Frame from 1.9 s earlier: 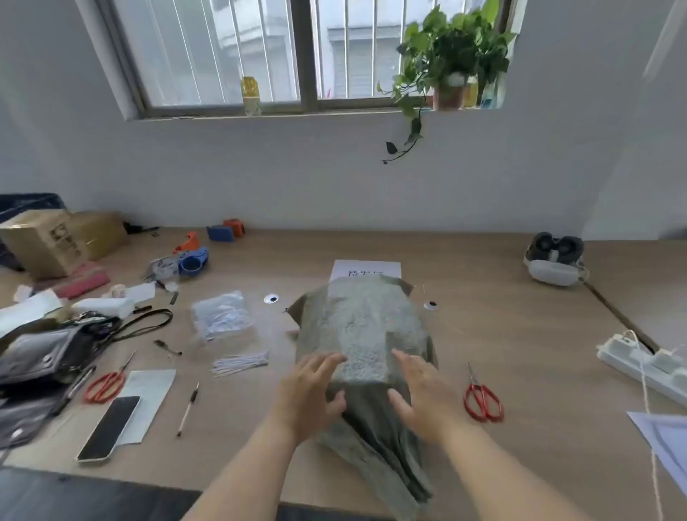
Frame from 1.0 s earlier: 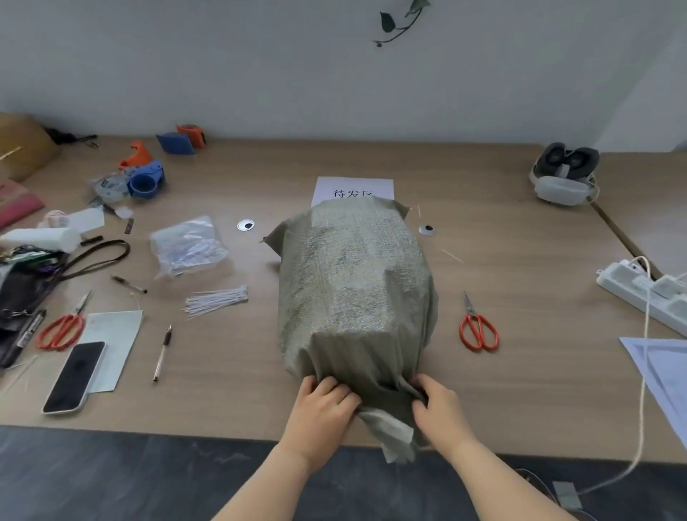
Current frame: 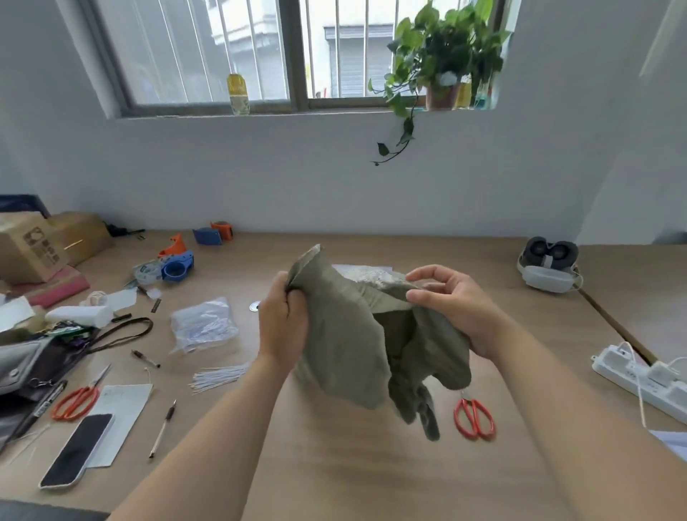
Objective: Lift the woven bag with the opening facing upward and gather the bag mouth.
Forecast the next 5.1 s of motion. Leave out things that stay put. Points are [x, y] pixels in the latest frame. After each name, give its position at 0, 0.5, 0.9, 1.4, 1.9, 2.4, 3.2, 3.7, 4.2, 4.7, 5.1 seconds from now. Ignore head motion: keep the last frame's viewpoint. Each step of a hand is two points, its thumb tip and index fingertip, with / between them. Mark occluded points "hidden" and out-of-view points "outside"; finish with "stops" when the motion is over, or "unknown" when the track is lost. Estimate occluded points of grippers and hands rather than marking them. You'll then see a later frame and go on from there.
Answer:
gray-green woven bag: [365, 338] [322, 265] [301, 250] [309, 237] [314, 234] [319, 235] [323, 252] [326, 250] [329, 260] [327, 273] [318, 278]
left hand: [292, 296]/[302, 294] [272, 196]/[287, 190] [280, 171]/[284, 170] [246, 147]/[257, 149] [271, 163]/[263, 153] [270, 142]/[276, 151] [314, 166]/[318, 174] [311, 151]/[340, 166] [341, 208]/[348, 195] [333, 197]/[336, 201] [345, 186]/[341, 193]
right hand: [407, 296]/[406, 283] [426, 246]/[406, 219] [365, 211]/[371, 212] [376, 152]/[388, 173] [367, 156]/[368, 158] [354, 126]/[354, 145] [330, 151]/[329, 160] [304, 160]/[305, 162] [311, 143]/[311, 162] [309, 229]/[314, 200] [307, 228]/[313, 210]

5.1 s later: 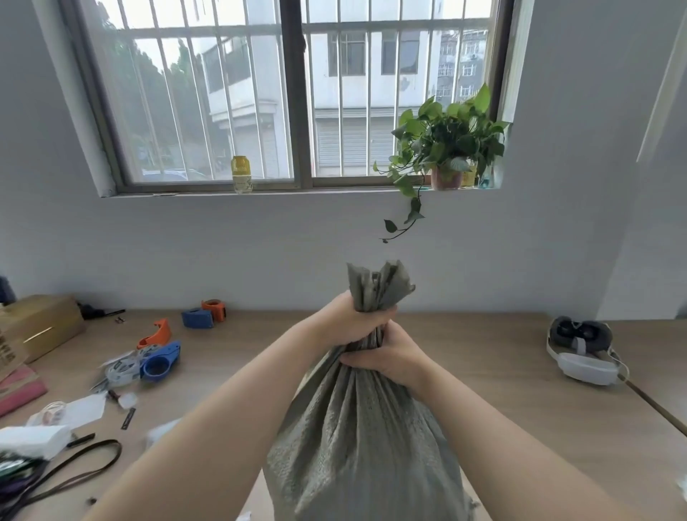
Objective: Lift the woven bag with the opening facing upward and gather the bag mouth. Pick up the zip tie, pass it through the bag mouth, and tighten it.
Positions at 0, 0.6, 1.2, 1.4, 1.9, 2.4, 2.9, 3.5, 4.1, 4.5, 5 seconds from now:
gray-green woven bag: [365, 435] [379, 439] [405, 444] [406, 446] [383, 451] [341, 454] [327, 439] [317, 426] [311, 431] [312, 449] [319, 480]
white zip tie: hidden hidden hidden hidden hidden hidden hidden hidden hidden [218, 503] [219, 426]
left hand: [396, 307]/[391, 317] [390, 324]/[379, 315] [429, 394]/[416, 341] [427, 384]/[404, 329] [402, 375]/[389, 355] [295, 390]/[295, 370] [210, 492]/[215, 477] outside/[229, 520] [219, 518]/[222, 520] [209, 515]/[216, 510] [219, 430]/[222, 433]
right hand: [347, 362]/[350, 332] [340, 350]/[358, 324] [377, 323]/[377, 321] [380, 324]/[382, 323] [360, 312]/[377, 343] [338, 323]/[353, 337] [321, 325]/[337, 347] [320, 329]/[338, 350] [314, 333]/[331, 357] [313, 337]/[325, 357] [315, 345]/[323, 361]

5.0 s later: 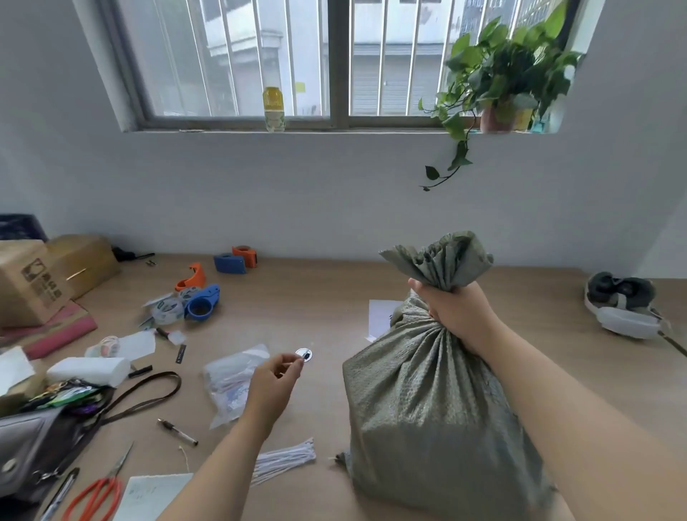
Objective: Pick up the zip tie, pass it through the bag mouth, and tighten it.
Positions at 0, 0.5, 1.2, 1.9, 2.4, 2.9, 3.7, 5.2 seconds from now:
gray-green woven bag: [435, 408] [441, 394] [445, 368] [464, 369] [466, 368] [460, 373] [461, 373] [474, 376]
white zip tie: [299, 359] [401, 288] hidden hidden [462, 277] [457, 280] [449, 269] [473, 287]
left hand: [300, 362]/[304, 365] [398, 290]/[402, 295] [457, 310]/[448, 287] [448, 287]/[449, 291] [456, 273]/[447, 287] [450, 272]/[444, 280] [437, 294]/[450, 288] [480, 294]/[471, 289]
right hand: [415, 281]/[433, 296] [421, 281]/[427, 291] [429, 257]/[432, 278] [430, 273]/[424, 270] [469, 277]/[460, 281] [473, 285]/[463, 288] [430, 307]/[449, 292] [475, 287]/[478, 292]

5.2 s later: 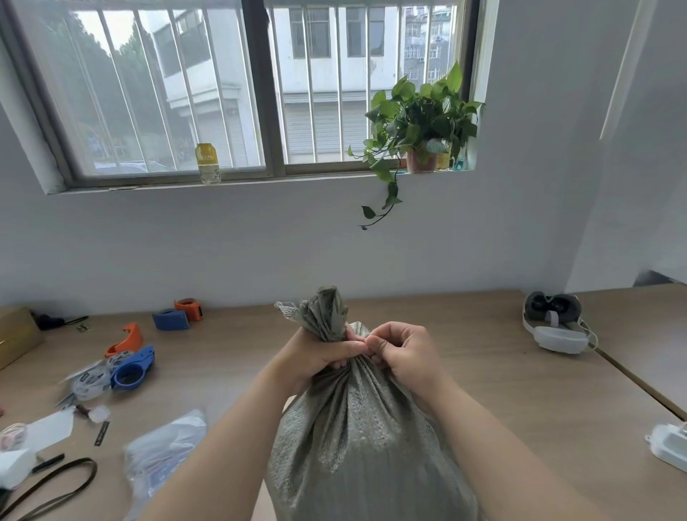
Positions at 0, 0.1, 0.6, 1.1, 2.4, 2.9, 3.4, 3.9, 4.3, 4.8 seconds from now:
white zip tie: [363, 342] [362, 341] [359, 337] [360, 336] [349, 332] [344, 332] [345, 334] [346, 338] [346, 341] [345, 343]
left hand: [369, 349]/[358, 345] [365, 349]/[364, 345] [358, 335]/[353, 336] [360, 341]/[359, 338] [349, 330]/[348, 332] [349, 332]/[342, 340] [350, 335]/[348, 338] [350, 340]/[347, 344] stops
right hand: [367, 340]/[367, 347] [366, 338]/[366, 343] [370, 338]/[365, 333] [367, 339]/[361, 334] [359, 331]/[356, 326] [348, 333]/[348, 331] [350, 338]/[354, 333] [351, 345]/[353, 337] [350, 347]/[355, 339] [350, 349]/[356, 343]

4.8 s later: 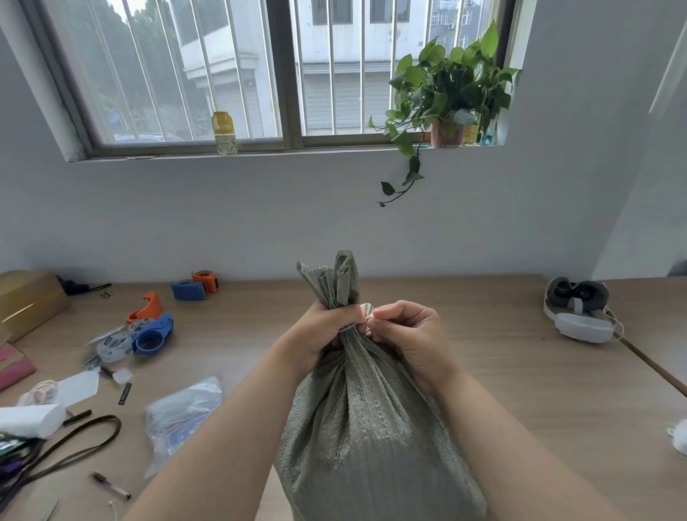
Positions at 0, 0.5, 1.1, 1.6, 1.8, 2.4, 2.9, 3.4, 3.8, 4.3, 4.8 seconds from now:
gray-green woven bag: [367, 424] [367, 425] [367, 426] [368, 429] [367, 430] [368, 430] [371, 433] [375, 432] stops
white zip tie: [363, 319] [365, 321] [367, 322] [367, 323] [365, 326] [362, 328] [354, 336] [359, 340] [370, 345] [371, 343] [383, 340]
left hand: [368, 320]/[363, 324] [369, 321]/[360, 327] [371, 325]/[362, 327] [368, 329]/[364, 329] [367, 332]/[362, 322] [367, 330]/[356, 322] [361, 315]/[362, 323] [364, 312]/[368, 314] [378, 313]/[373, 307] [365, 321]/[379, 331] [383, 346]/[372, 335]
right hand: [368, 325]/[375, 320] [368, 326]/[373, 321] [369, 330]/[373, 322] [368, 332]/[373, 323] [368, 334]/[371, 325] [368, 331]/[366, 325] [369, 338]/[366, 335] [375, 340]/[372, 340] [385, 345]/[374, 350] [379, 348]/[381, 350] [389, 349]/[389, 350]

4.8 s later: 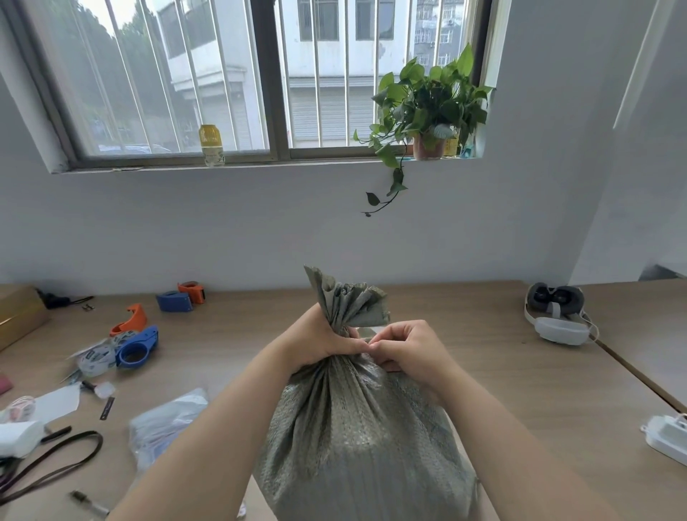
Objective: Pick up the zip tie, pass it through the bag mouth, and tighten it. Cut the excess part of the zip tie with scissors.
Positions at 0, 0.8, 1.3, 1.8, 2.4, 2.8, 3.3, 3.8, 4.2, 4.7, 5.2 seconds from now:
gray-green woven bag: [360, 432] [361, 432] [358, 430] [361, 430] [356, 433] [359, 432] [378, 433] [408, 425] [413, 421] [408, 423] [394, 421]
white zip tie: [365, 344] [360, 338] [360, 340] [358, 333] [358, 343] [364, 343] [401, 324] [435, 321] [438, 321] [437, 321] [425, 318]
red-handled scissors: hidden hidden hidden hidden hidden outside outside outside [534, 519] [529, 490] [520, 388]
left hand: [365, 349]/[355, 339] [361, 341]/[354, 335] [348, 340]/[344, 340] [358, 340]/[352, 339] [349, 344]/[349, 343] [353, 343]/[352, 341] [378, 331]/[376, 329] [418, 327]/[413, 321] [422, 325]/[415, 323] [416, 327]/[415, 324] [404, 322]/[403, 319]
right hand: [371, 352]/[371, 353] [364, 342]/[358, 346] [379, 340]/[370, 342] [361, 341]/[366, 347] [368, 342]/[392, 352] [375, 341]/[399, 349] [436, 334]/[440, 354] [528, 482]/[535, 497] outside/[536, 518] [524, 515]/outside [488, 381]/[507, 404]

